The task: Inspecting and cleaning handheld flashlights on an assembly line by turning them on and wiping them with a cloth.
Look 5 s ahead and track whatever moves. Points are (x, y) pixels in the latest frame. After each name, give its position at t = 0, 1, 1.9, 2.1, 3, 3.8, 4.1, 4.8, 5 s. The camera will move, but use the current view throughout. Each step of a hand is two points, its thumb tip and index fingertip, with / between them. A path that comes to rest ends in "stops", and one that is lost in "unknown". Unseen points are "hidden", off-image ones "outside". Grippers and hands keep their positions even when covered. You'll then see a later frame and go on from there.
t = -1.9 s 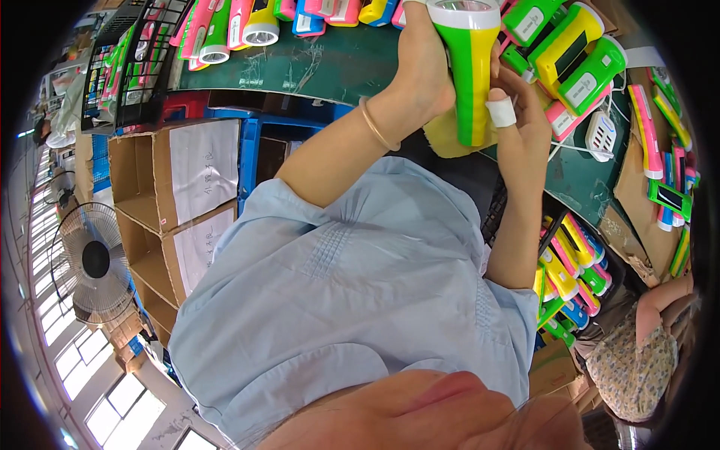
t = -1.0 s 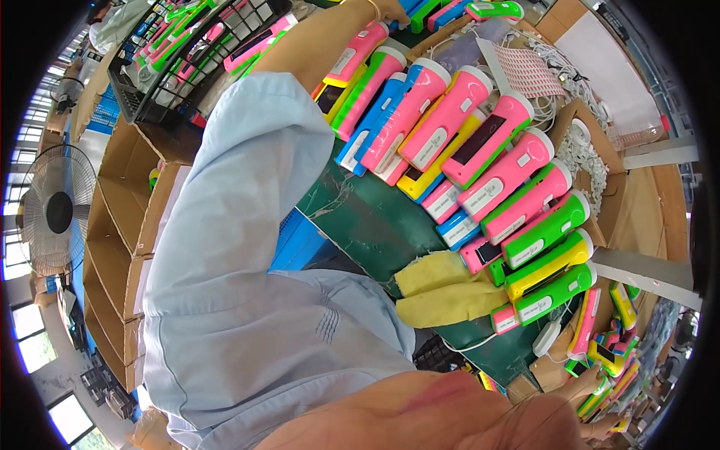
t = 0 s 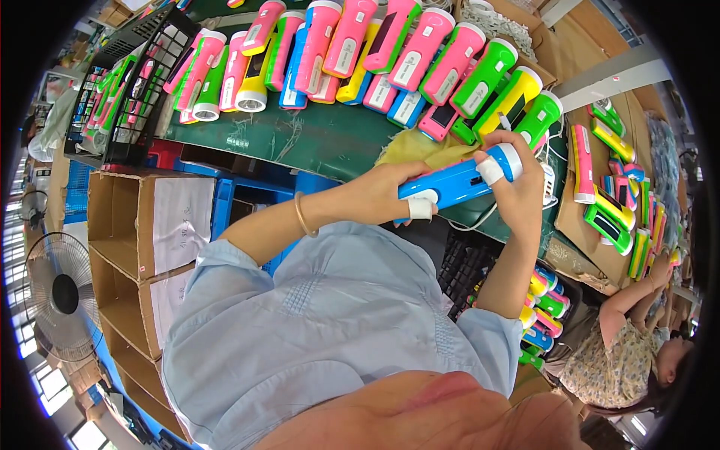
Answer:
blue and pink flashlight: (461, 181) (394, 166) (421, 151) (423, 154) (426, 159) (420, 140) (428, 82) (418, 107) (422, 98)
white USB charging cable: (475, 223) (467, 228) (467, 228) (467, 228) (467, 228) (516, 212) (472, 225) (465, 226) (443, 163)
small white switch cap: hidden (521, 55) (456, 154) (455, 156) (440, 156) hidden hidden hidden hidden
left hand: (432, 210)/(432, 189) (407, 165)/(415, 161) (447, 158)/(444, 134) (441, 165)/(439, 133) (439, 172)/(439, 126) (434, 102)/(444, 121) (446, 69)/(426, 46) (437, 80)/(436, 86) (416, 53)/(449, 80)
right hand: (474, 163)/(489, 145) (522, 52)/(518, 48) (459, 163)/(462, 144) (464, 160)/(465, 148) (441, 160)/(445, 150) (466, 187)/(462, 168) (490, 173)/(486, 155) (441, 137)/(437, 127) (419, 179)/(423, 153)

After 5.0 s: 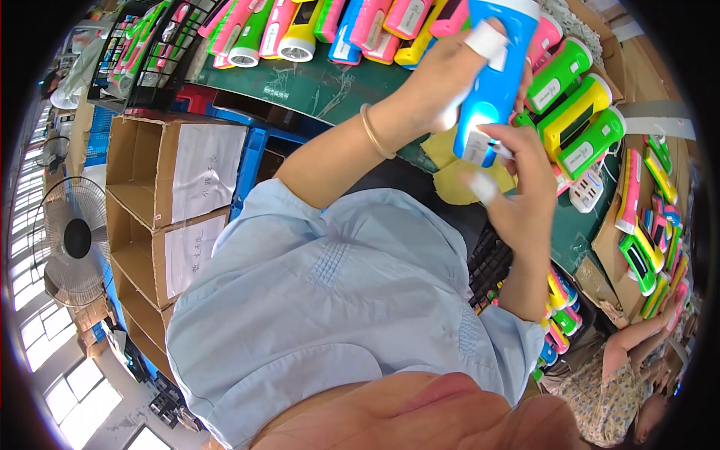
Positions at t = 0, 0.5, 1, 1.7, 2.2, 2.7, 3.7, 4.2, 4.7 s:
blue and pink flashlight: (495, 77) (461, 82) (477, 106) (494, 119) (494, 108) (503, 97) (480, 96) (488, 95) (507, 146)
white USB charging cable: (501, 152) (537, 213) (562, 208) (507, 222) (506, 221) (502, 221) (545, 174) (536, 214) (562, 199)
left hand: (497, 26)/(524, 64) (423, 36)/(504, 61) (507, 102)/(500, 95) (509, 137)/(505, 85) (508, 141)/(489, 74) (510, 140)/(487, 75) (456, 15)/(501, 50) (445, 17)/(500, 39) (496, 185)/(498, 127)
right hand: (476, 165)/(486, 138) (442, 136)/(491, 133) (514, 162)/(496, 157) (539, 156)/(521, 159) (519, 125)/(521, 144) (513, 118)/(514, 130) (473, 119)/(461, 104) (475, 124)/(515, 123) (507, 130)/(534, 114)

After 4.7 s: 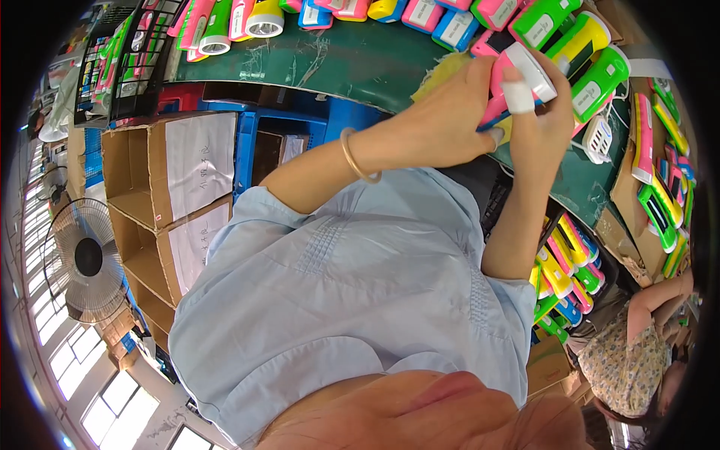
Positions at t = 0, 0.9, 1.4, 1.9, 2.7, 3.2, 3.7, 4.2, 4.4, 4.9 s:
blue and pink flashlight: (509, 90) (435, 133) (679, 167) (659, 116) stops
blue and green flashlight: hidden hidden hidden hidden (505, 176) (460, 143) (469, 92) (461, 137) (463, 155) (448, 94)
white USB charging cable: (575, 146) (540, 164) (541, 185) (531, 198) (620, 147) (585, 146) (575, 166) (509, 168) (556, 156) (579, 161)
left hand: (502, 133)/(495, 70) (450, 146)/(449, 159) outside unknown
right hand: (505, 72)/(533, 55) (490, 93)/(489, 75) unknown

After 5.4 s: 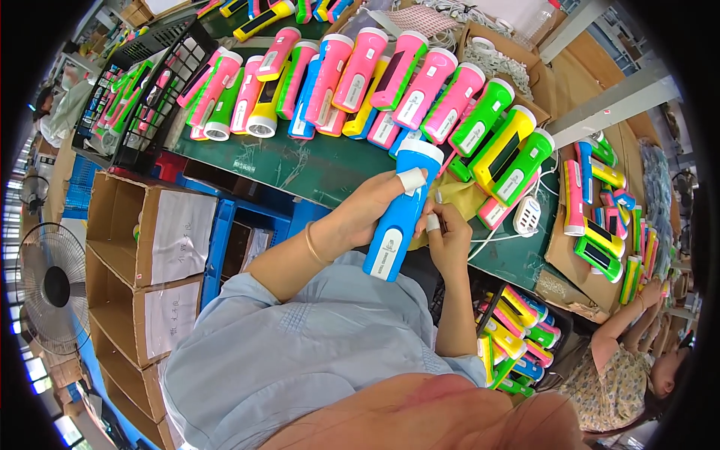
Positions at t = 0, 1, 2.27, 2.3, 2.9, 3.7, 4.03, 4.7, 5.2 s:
blue and green flashlight: (402, 210) (415, 164) (392, 180) (393, 183) (414, 194) (423, 173) (408, 178) (423, 184) (602, 209)
white USB charging cable: (493, 238) (444, 259) (490, 240) (491, 241) (449, 256) (493, 231) (501, 236) (484, 225) (481, 266)
left hand: (422, 170)/(427, 192) (417, 125)/(433, 133) (387, 144)/(421, 150) (399, 156)/(423, 156) (426, 207)/(428, 155) (433, 204)/(417, 153) (422, 149)/(426, 146) (393, 122)/(425, 137) (329, 9)/(313, 9)
right hand: (428, 216)/(429, 212) (439, 186)/(440, 179) (436, 215)/(431, 204) (444, 216)/(436, 208) (462, 217)/(451, 230) (439, 182)/(439, 187) (459, 208)/(454, 183) (410, 207)/(414, 187) (605, 223)/(595, 217)

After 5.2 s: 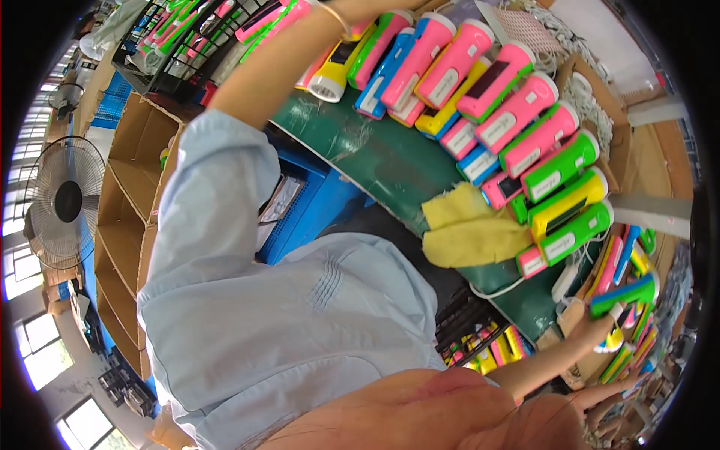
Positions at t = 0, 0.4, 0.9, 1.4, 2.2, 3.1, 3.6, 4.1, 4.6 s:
blue and green flashlight: (624, 295) (622, 279) stops
pink and yellow flashlight: hidden hidden (479, 193) (556, 341) (461, 220) (444, 259) (456, 241) (455, 250) (503, 185)
white USB charging cable: (497, 291) (494, 297) (490, 291) (496, 288) (526, 290) (485, 293) (518, 285) (518, 282) (524, 288)
left hand: outside outside (438, 189)/(445, 207) (424, 196)/(444, 214) (487, 187)/(499, 211) (473, 275)/(470, 263) (490, 224)/(491, 229) (488, 222)/(490, 235) (526, 188)/(526, 168)
right hand: (621, 306)/(615, 295) (627, 304)/(626, 303) (544, 240)/(566, 196) (592, 277)/(586, 254) (481, 243)/(486, 230) (483, 212)/(478, 205) (468, 241)/(475, 232) (467, 242)/(474, 231) (495, 235)/(501, 223)

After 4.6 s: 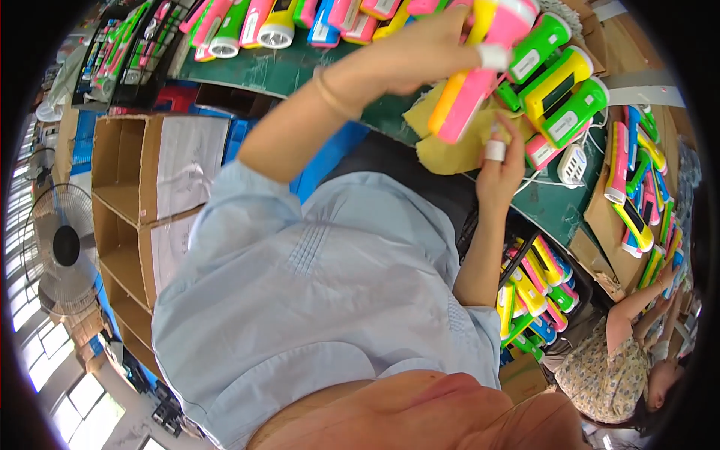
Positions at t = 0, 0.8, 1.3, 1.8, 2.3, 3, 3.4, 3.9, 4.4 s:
pink and yellow flashlight: (478, 67) (462, 66) (466, 82) (475, 75) (448, 77) (458, 91) (453, 75) (480, 69) (610, 133)
white USB charging cable: (540, 183) (496, 191) (517, 155) (533, 170) (549, 182) (491, 188) (487, 183) (547, 174) (511, 197)
left hand: (502, 60)/(497, 49) (476, 18)/(487, 36) (404, 22)/(477, 52) (430, 28)/(481, 62) (465, 72)/(462, 67) (476, 122)/(463, 70) (481, 86)/(469, 48) (453, 39)/(485, 29) outside
right hand: (492, 133)/(494, 120) (476, 127)/(476, 110) (426, 202)/(416, 180) (443, 122)/(474, 112) (489, 141)/(479, 147) (488, 110)/(487, 118) (538, 131)/(538, 109) (459, 121)/(497, 106) (597, 161)/(589, 155)

